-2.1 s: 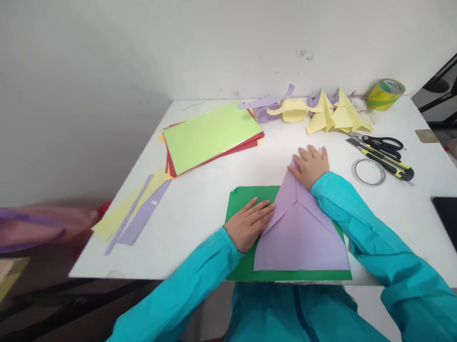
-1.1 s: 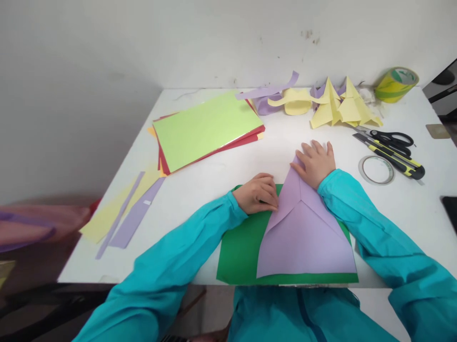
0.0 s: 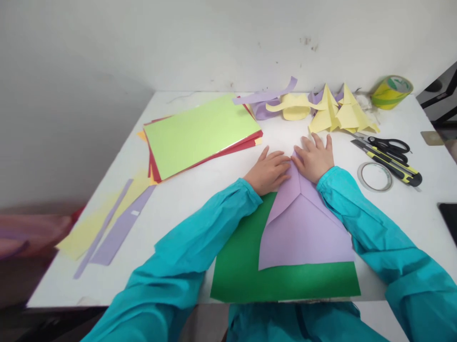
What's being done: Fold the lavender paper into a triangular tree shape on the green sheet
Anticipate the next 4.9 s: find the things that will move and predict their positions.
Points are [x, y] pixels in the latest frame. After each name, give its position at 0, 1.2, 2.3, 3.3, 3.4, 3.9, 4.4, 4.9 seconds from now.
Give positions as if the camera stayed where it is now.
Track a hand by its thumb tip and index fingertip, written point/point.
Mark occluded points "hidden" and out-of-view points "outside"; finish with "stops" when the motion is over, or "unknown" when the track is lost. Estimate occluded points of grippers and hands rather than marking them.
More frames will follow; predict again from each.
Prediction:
lavender folded paper: [303, 220] [303, 211] stops
left hand: [290, 176]/[291, 168] [293, 173]/[297, 151] [287, 188]/[295, 157] [276, 212]/[292, 166] [276, 213]/[291, 167] [272, 219]/[290, 168] [269, 225]/[290, 172] [267, 228]/[289, 175]

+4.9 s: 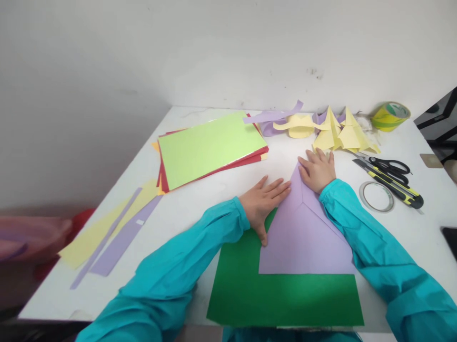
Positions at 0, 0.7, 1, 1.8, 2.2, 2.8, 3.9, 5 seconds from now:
left hand: [268, 245]/[292, 190] [268, 246]/[290, 193] [289, 198]/[292, 181] [297, 168]/[301, 157] [298, 167]/[300, 159] [297, 167]/[300, 161] [289, 180]/[294, 175] [276, 214]/[280, 207]

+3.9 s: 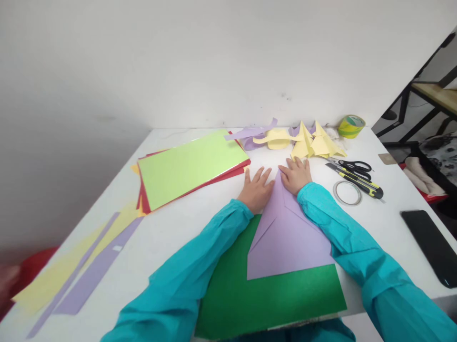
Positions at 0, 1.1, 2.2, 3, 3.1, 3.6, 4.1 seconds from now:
left hand: [270, 188]/[275, 183] [260, 220]/[264, 214] [252, 242]/[258, 234] [253, 249]/[259, 230] [267, 229]/[271, 215] [286, 212]/[289, 197] [287, 211]/[290, 195]
right hand: [282, 174]/[279, 166] [283, 173]/[280, 166] [283, 173]/[280, 166] [282, 173]/[279, 166] [283, 173]/[279, 166] [282, 172]/[280, 164] [286, 193]/[288, 195]

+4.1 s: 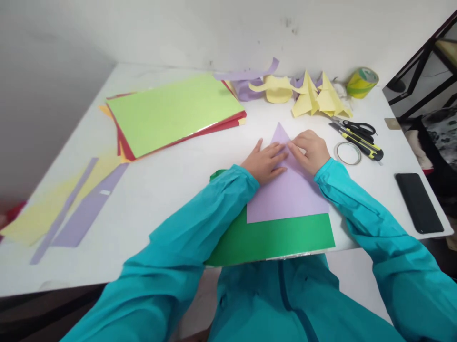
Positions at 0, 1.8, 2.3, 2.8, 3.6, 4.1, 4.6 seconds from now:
lavender folded paper: [285, 184] [284, 174] [286, 190] stops
left hand: [285, 168]/[289, 153] [280, 169]/[285, 157] [283, 169]/[286, 156] [284, 169]/[286, 152] [284, 170]/[286, 153] [274, 142]/[277, 137] [276, 135]/[278, 123]

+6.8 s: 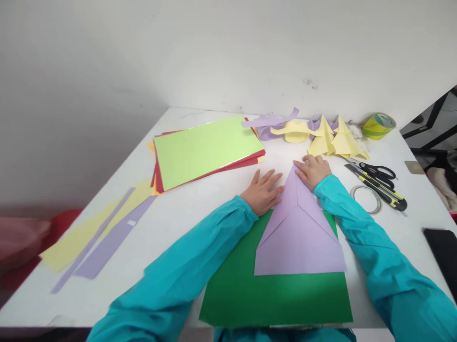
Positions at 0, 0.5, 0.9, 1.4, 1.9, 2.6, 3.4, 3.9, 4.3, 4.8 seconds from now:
left hand: [278, 198]/[284, 189] [275, 207]/[279, 199] [271, 220]/[276, 207] [267, 228]/[274, 212] [265, 236]/[271, 219] [261, 246]/[271, 223] [258, 251]/[271, 225] [258, 253]/[264, 239] [254, 255]/[260, 247] [251, 256]/[256, 254]

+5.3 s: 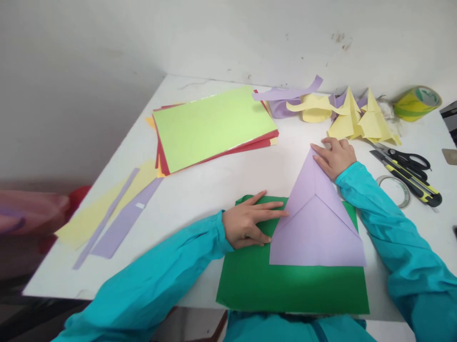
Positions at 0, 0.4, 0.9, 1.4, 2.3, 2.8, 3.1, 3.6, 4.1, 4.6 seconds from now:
left hand: [265, 244]/[269, 246] [267, 235]/[272, 237] [303, 195]/[312, 188] [304, 193]/[316, 190] [311, 176]/[315, 157] [310, 176]/[314, 160] [309, 177]/[312, 164] [301, 178]/[307, 173] [301, 182]/[302, 181] [292, 196]/[295, 197]

